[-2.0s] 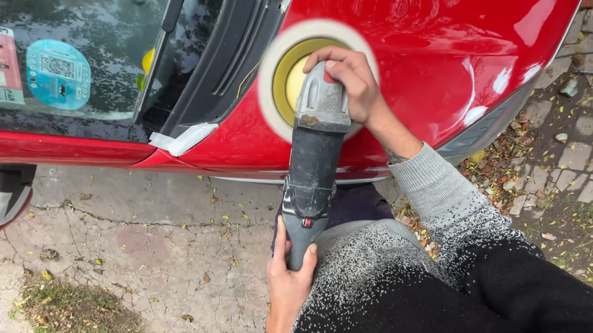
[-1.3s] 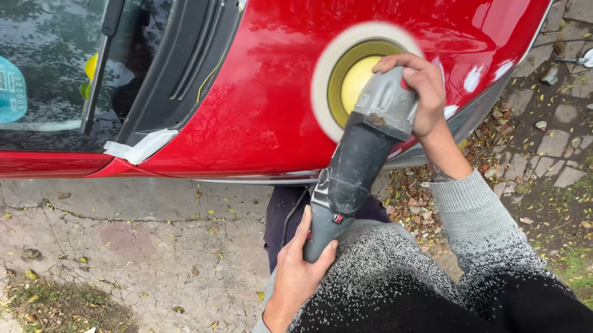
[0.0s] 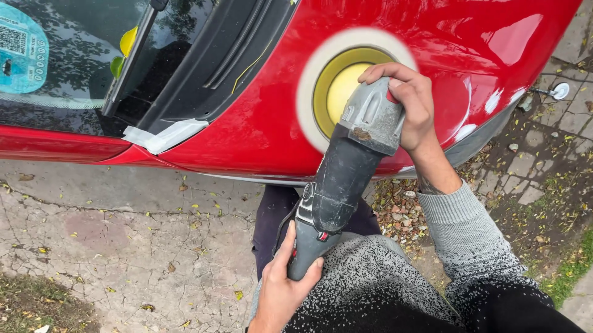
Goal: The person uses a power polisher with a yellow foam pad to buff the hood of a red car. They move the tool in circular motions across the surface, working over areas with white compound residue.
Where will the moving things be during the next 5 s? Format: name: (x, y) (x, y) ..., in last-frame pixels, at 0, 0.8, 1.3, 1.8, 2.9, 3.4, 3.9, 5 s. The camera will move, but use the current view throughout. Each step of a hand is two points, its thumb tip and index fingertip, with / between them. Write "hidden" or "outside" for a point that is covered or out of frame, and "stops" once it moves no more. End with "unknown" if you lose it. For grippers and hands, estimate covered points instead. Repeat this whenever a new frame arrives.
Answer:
power polisher with yellow foam pad: (357, 150) (413, 166) (318, 144) (244, 152) (389, 158) (342, 146) (296, 151) (401, 159)
left hand: (320, 262)/(290, 219) (347, 264)/(330, 206) (298, 250)/(262, 206) (274, 254)/(229, 224) (344, 244)/(316, 193) (315, 239)/(282, 196) (299, 245)/(259, 213) (355, 238)/(329, 191)
right hand: (395, 87)/(367, 84) (476, 124)/(450, 113) (350, 78)/(323, 77) (247, 86)/(228, 90) (438, 114)/(411, 105) (378, 85)/(352, 84) (317, 89)/(296, 91) (450, 119)/(423, 109)

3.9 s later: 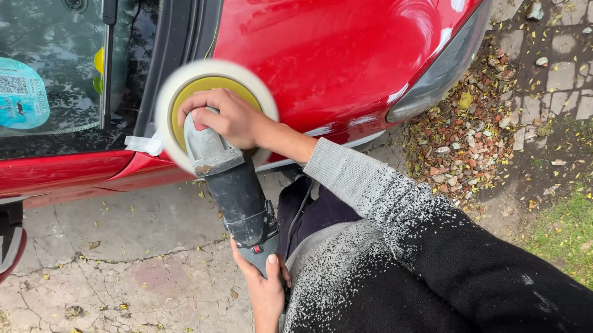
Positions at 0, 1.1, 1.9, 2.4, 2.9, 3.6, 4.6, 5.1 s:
power polisher with yellow foam pad: (225, 174) (333, 136) (257, 164) (295, 157) (343, 143) (250, 169) (330, 132) (289, 142)
left hand: (273, 254)/(232, 237) (323, 229)/(284, 193) (288, 248)/(246, 229) (304, 249)/(262, 221) (327, 237)/(289, 200) (281, 259)/(240, 240) (332, 230)/(289, 199) (315, 235)/(269, 212)
right hand: (199, 117)/(189, 126) (355, 78)/(331, 79) (253, 103)/(238, 108) (308, 99)/(290, 102) (370, 86)/(345, 86) (252, 111)/(237, 115) (343, 67)/(323, 73) (282, 74)/(267, 81)

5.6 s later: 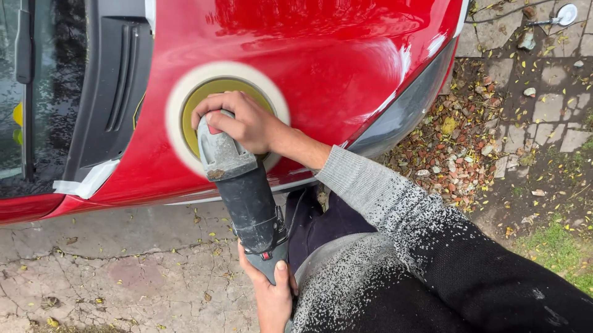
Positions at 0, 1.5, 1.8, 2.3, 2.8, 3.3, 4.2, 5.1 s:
power polisher with yellow foam pad: (236, 178) (303, 152) (279, 156) (237, 175) (269, 163) (312, 149) (284, 197) (314, 189)
left hand: (282, 257)/(238, 242) (316, 246)/(272, 217) (302, 247)/(256, 220) (281, 261)/(238, 242) (293, 254)/(250, 228) (314, 241)/(273, 208) (298, 276)/(259, 247) (325, 267)/(283, 240)
right hand: (214, 123)/(201, 128) (306, 85)/(284, 89) (275, 88)/(257, 95) (207, 135)/(188, 134) (273, 143)/(244, 138) (330, 120)/(300, 115) (293, 176)/(268, 169) (335, 168)/(304, 163)

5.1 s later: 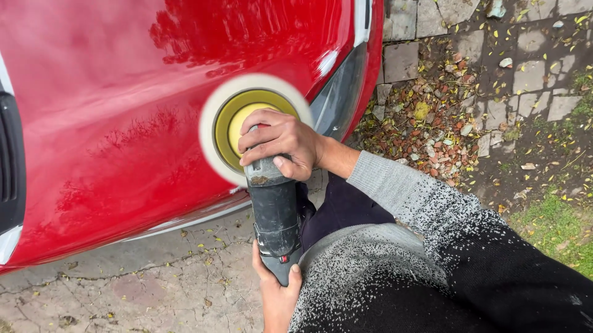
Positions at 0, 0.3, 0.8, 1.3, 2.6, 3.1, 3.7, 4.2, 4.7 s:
power polisher with yellow foam pad: (270, 185) (292, 156) (330, 123) (293, 156) (273, 170) (306, 126) (248, 143) (200, 169) (311, 136)
left hand: (294, 262)/(251, 240) (314, 243)/(269, 218) (335, 218)/(289, 189) (312, 246)/(266, 220) (292, 258)/(248, 231) (313, 224)/(265, 191) (277, 250)/(229, 223) (249, 262)/(206, 245) (316, 233)/(267, 199)
right hand: (276, 163)/(246, 160) (306, 128)/(276, 127) (353, 89)/(321, 90) (302, 124)/(272, 123) (278, 145)/(249, 141) (325, 91)/(295, 91) (242, 106)/(217, 110) (184, 141)/(151, 140) (332, 99)/(301, 97)

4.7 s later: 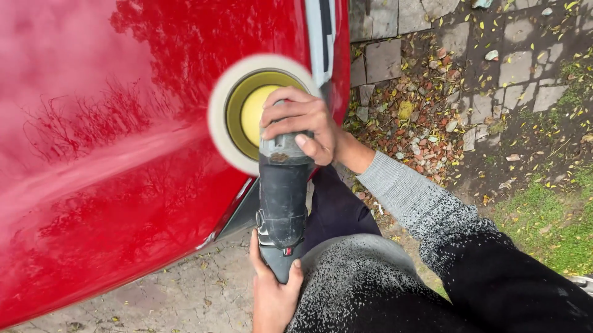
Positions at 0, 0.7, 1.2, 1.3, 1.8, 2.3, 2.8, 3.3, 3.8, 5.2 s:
power polisher with yellow foam pad: (283, 168) (287, 175) (199, 211) (177, 216) (233, 176) (286, 157) (228, 184) (151, 222) (219, 188) (245, 148)
left hand: (296, 258)/(248, 227) (289, 271)/(242, 235) (242, 288)/(200, 268) (229, 291)/(189, 274) (263, 265)/(215, 238) (295, 257)/(250, 217) (266, 274)/(218, 244) (224, 292)/(186, 274) (262, 273)/(215, 246) (263, 251)/(218, 211)
right hand: (295, 140)/(267, 136) (310, 144)/(281, 138) (188, 192)/(155, 191) (158, 200)/(126, 201) (228, 153)/(207, 145) (305, 130)/(281, 114) (214, 160)/(194, 151) (116, 215)/(88, 213) (202, 170)/(182, 166) (249, 118)/(229, 105)

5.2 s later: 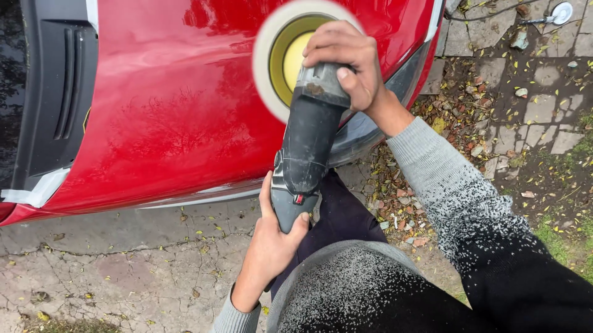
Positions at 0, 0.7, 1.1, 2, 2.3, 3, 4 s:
power polisher with yellow foam pad: (315, 111) (294, 165) (271, 144) (269, 134) (282, 168) (258, 140) (237, 165)
left hand: (305, 217)/(265, 173) (288, 254)/(252, 213) (277, 243)/(238, 203) (271, 237)/(233, 194) (278, 261)/(242, 219) (258, 245)/(221, 200) (248, 267)/(209, 221)
right hand: (340, 75)/(310, 68) (306, 137)/(282, 129) (282, 110)/(254, 100) (277, 96)/(250, 87) (290, 147)/(266, 136) (266, 103)/(242, 92) (234, 138)/(214, 122)

